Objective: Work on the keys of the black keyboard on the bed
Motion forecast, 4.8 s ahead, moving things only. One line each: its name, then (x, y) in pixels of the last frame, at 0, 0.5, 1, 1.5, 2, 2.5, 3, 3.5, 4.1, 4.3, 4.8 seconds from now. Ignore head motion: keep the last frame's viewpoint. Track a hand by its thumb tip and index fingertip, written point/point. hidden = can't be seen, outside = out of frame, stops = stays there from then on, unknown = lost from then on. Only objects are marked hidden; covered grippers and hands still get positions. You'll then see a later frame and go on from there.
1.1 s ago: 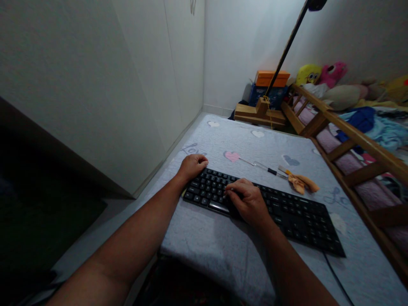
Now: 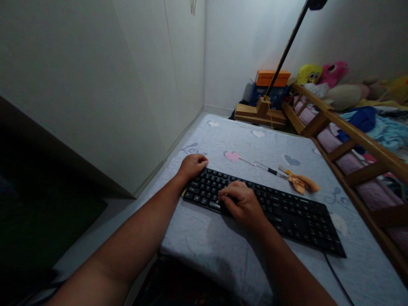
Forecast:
small yellow cleaning tool: (219, 201) (220, 194) (217, 194) (213, 196) (215, 193) (213, 199) (220, 199) (220, 193) (211, 192) stops
right hand: (224, 196)/(219, 199) (225, 191)/(219, 192) (220, 190)/(214, 192) (218, 193)/(212, 195) (219, 191)/(213, 193) (218, 196)/(212, 199) (224, 194)/(218, 198) (224, 190)/(218, 191) (215, 187)/(210, 190) stops

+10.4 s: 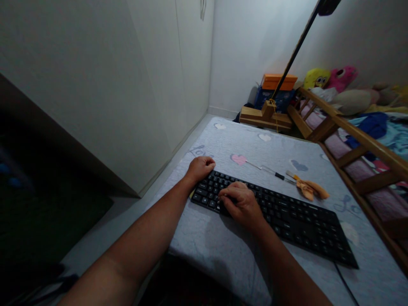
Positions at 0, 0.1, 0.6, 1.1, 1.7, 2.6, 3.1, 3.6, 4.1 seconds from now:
small yellow cleaning tool: (221, 200) (219, 200) (214, 197) (215, 191) (213, 189) (208, 195) stops
right hand: (223, 196)/(218, 198) (223, 196)/(217, 198) (216, 193)/(212, 194) (218, 188)/(213, 188) (216, 187)/(211, 188) (213, 192)/(207, 194) stops

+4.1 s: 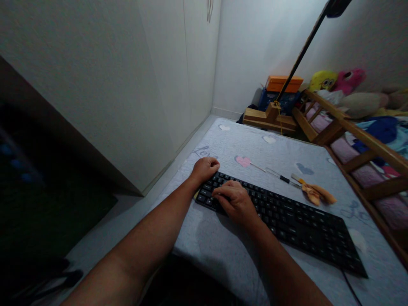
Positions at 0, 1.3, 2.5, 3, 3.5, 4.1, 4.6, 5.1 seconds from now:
small yellow cleaning tool: (214, 197) (220, 197) (219, 191) (215, 195) (216, 199) (221, 195) (220, 191) (217, 192)
right hand: (217, 194)/(212, 196) (223, 193)/(218, 195) (221, 189)/(215, 189) (219, 192)/(213, 193) (219, 194)/(214, 195) (225, 191)/(219, 192) (223, 189)/(218, 190) (221, 190)/(215, 191)

